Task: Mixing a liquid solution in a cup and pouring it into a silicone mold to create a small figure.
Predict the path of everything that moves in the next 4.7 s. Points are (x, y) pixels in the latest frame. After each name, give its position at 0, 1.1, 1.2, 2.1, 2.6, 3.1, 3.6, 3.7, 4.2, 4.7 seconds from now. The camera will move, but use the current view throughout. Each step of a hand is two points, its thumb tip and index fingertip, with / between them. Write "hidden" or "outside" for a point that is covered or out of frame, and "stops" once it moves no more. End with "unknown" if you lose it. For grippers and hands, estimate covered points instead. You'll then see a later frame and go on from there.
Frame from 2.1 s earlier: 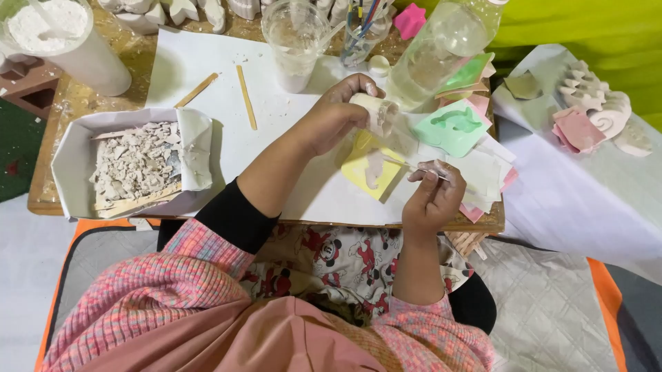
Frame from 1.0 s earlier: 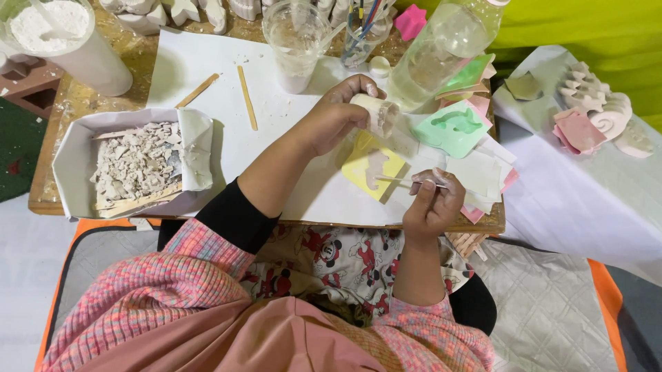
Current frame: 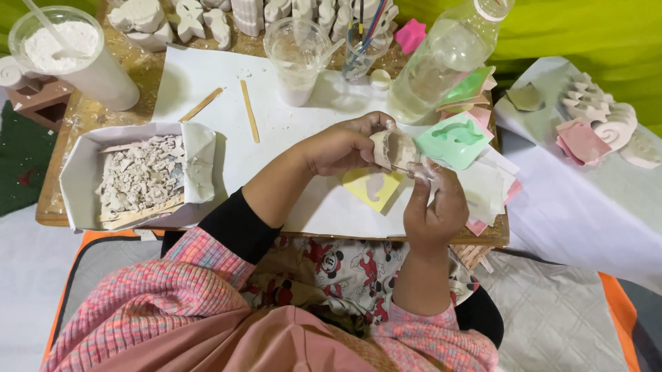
small clear mixing cup: (393, 150) (380, 113) (374, 104) (365, 121) (369, 122) (376, 137) (389, 141) stops
thin white stirring stick: (416, 168) (415, 124) (411, 106) (389, 113) (395, 109) (404, 130) (419, 135) (421, 139) (418, 133) (414, 131)
yellow silicone seahorse mold: (372, 184) (372, 184) (372, 184) (380, 183) (393, 182) (405, 180) (418, 171) stops
left hand: (368, 160)/(395, 130) (378, 141)/(381, 95) (383, 134)/(376, 88) (378, 139)/(370, 110) (384, 140)/(374, 114) (388, 157)/(388, 130) (395, 163)/(398, 138) (400, 167)/(402, 143) (407, 165)/(404, 139) (404, 161)/(400, 137)
right hand: (426, 177)/(432, 169) (438, 142)/(474, 107) (433, 154)/(445, 132) (408, 179)/(413, 166) (421, 178)/(427, 167) (435, 180)/(442, 172) (441, 185)/(445, 178) (442, 183)/(445, 177) (440, 181)/(445, 176) (493, 185)/(513, 181)

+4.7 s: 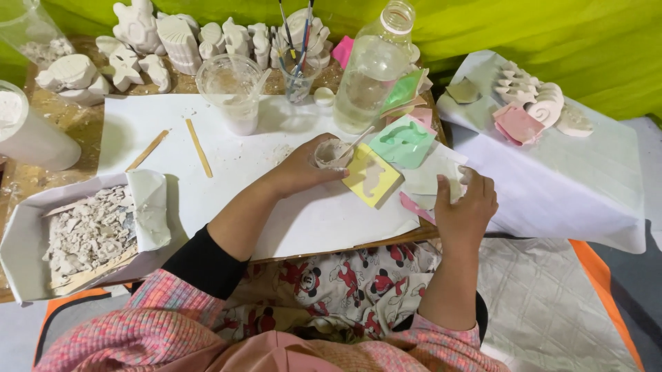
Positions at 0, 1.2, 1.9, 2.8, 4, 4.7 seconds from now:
small clear mixing cup: (332, 155) (315, 139) stops
thin white stirring stick: (355, 143) (323, 131) stops
small pale pink paper piece: hidden (458, 179) (474, 181) (393, 196) (406, 184) (374, 210)
left hand: (350, 173)/(345, 149) (333, 154)/(311, 116) (331, 189)/(331, 189) (327, 198)/(330, 185) (329, 199)/(329, 185) (332, 201)/(331, 185)
right hand: (442, 177)/(459, 171) (425, 192)/(454, 185) (473, 188)/(476, 182) (399, 204)/(417, 213) (407, 197)/(422, 210) (393, 210)/(414, 218)

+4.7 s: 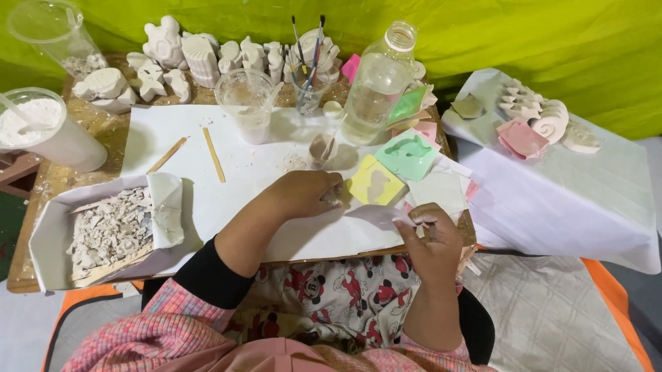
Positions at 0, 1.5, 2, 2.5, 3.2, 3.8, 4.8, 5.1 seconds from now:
small pale pink paper piece: (376, 216) (392, 191) (385, 197) (376, 207) (382, 198) (372, 219) (386, 197) (376, 201)
right hand: (395, 217)/(416, 225) (412, 204)/(420, 213) (406, 202)/(414, 214) (402, 209)/(412, 218) (397, 212)/(408, 224) (401, 215)/(411, 226) (398, 212)/(408, 222) (390, 215)/(404, 227)

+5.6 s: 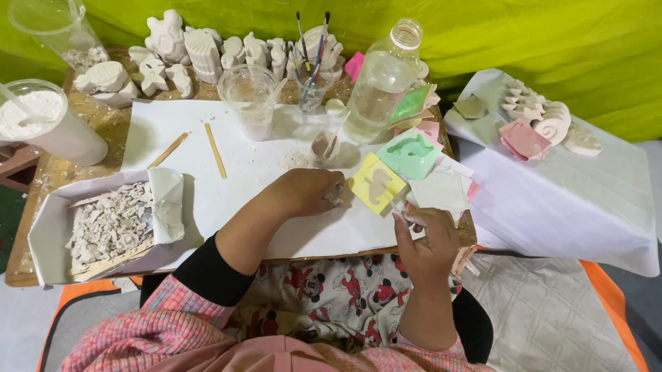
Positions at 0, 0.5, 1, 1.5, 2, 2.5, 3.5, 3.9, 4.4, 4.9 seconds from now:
small pale pink paper piece: (378, 220) (379, 221) (377, 213) (372, 219) (379, 200) (390, 194) (382, 198) (391, 199) (394, 194) (382, 206)
right hand: (396, 211)/(405, 222) (399, 210)/(408, 221) (400, 211)/(409, 220) (389, 217)/(401, 225) (395, 211)/(405, 221) (398, 210)/(410, 216) (398, 207)/(409, 217) (404, 217)/(415, 222) stops

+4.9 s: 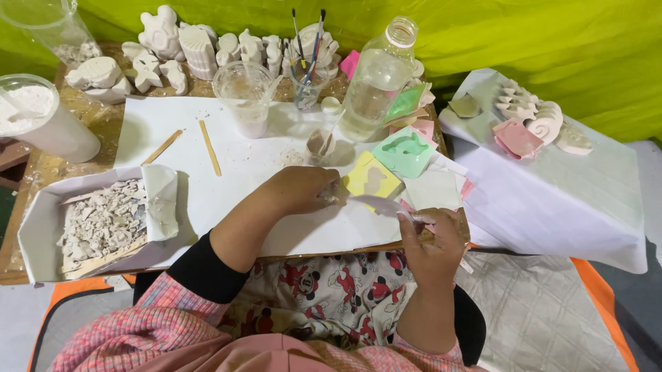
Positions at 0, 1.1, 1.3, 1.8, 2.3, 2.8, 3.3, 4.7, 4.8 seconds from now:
small pale pink paper piece: (378, 205) (370, 215) (381, 200) (400, 191) (389, 193) (372, 213) (373, 215) (375, 200) (369, 212)
right hand: (397, 212)/(412, 219) (396, 216)/(410, 221) (397, 214)/(409, 221) (409, 209)/(420, 216) (406, 210)/(417, 216) (396, 218)/(410, 225) (393, 224)/(406, 232) (391, 215)/(406, 221) (391, 216)/(406, 221)

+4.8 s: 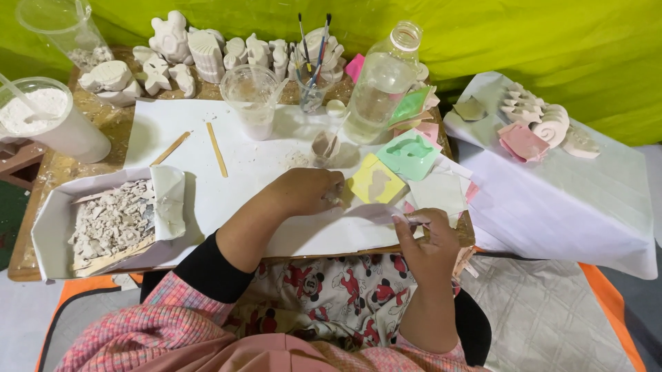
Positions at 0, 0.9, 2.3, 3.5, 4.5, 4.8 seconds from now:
small pale pink paper piece: (373, 213) (392, 192) (394, 192) (373, 209) (387, 196) (379, 201)

